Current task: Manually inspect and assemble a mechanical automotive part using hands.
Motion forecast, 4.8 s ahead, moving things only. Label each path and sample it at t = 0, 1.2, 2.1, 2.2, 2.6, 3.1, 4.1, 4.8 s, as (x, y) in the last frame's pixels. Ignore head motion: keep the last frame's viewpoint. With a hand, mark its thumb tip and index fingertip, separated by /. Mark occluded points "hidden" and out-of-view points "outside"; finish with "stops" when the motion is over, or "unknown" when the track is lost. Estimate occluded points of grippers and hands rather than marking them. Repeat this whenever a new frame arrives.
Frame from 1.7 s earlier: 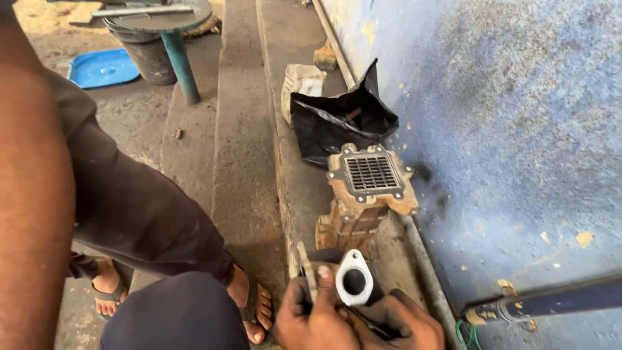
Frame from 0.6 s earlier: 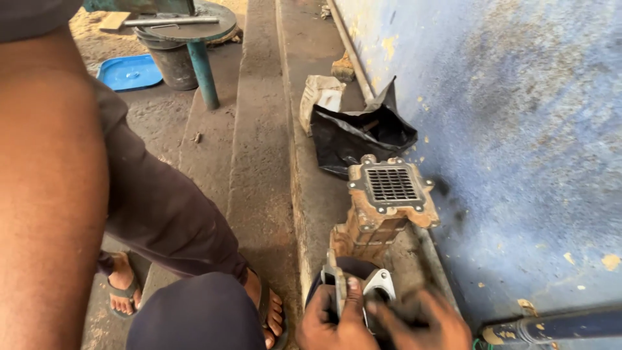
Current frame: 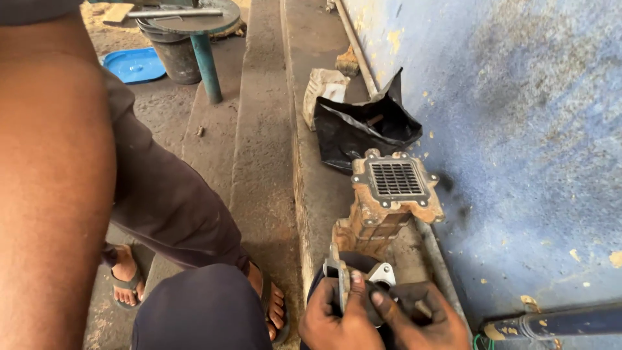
metal pipe housing with shiny oval flange: (365, 294) (363, 286) (365, 286) (365, 285) (362, 284) (360, 288) (359, 290) (349, 288)
dark folded sandpaper piece: (394, 299) (387, 275) (390, 265) (389, 258) (392, 269) (406, 275) (406, 298) (398, 312)
left hand: (357, 273)/(351, 274) (376, 284)/(357, 275) (362, 268)/(354, 271) (361, 268)/(353, 269) (355, 263)/(349, 268) (349, 264)/(340, 271) (348, 269)/(341, 278) (334, 266)/(338, 278)
right hand: (380, 300)/(390, 298) (385, 263)/(381, 266) (378, 256)/(375, 249) (381, 251)/(379, 248) (383, 265)/(378, 257) (405, 264)/(394, 254) (385, 284)/(386, 278) (376, 299)/(382, 297)

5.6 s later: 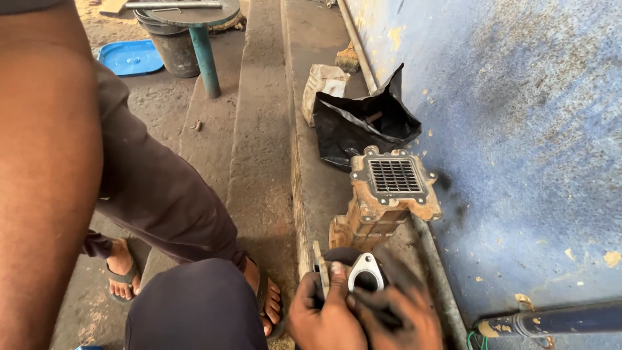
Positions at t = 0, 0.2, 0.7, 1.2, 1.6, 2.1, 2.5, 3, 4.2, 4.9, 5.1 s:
dark folded sandpaper piece: (379, 312) (384, 283) (391, 282) (391, 276) (390, 272) (395, 275) (396, 277) (388, 290) (394, 323) (395, 302) (405, 312)
right hand: (362, 278)/(370, 270) (363, 278)/(370, 269) (367, 277)/(376, 274) (364, 270)/(372, 272) (364, 268)/(377, 275) (371, 271)/(379, 277) (371, 272)/(378, 278) (368, 278)/(375, 279) (367, 303)/(381, 310) (374, 294)/(391, 299) (375, 294)/(388, 296)

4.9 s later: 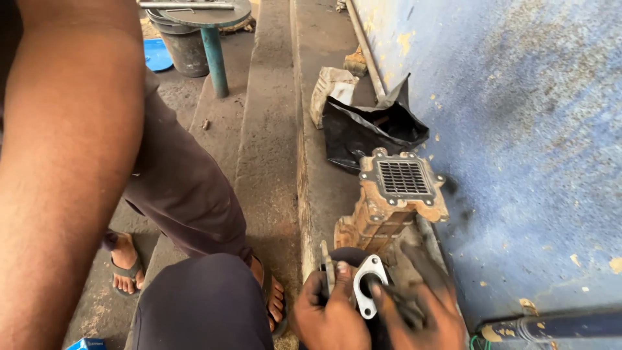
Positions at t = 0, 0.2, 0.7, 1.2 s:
dark folded sandpaper piece: (400, 302) (410, 312) (415, 302) (421, 305)
right hand: (380, 293)/(396, 299) (381, 294)/(394, 296) (389, 283)/(398, 286) (393, 289)/(399, 286)

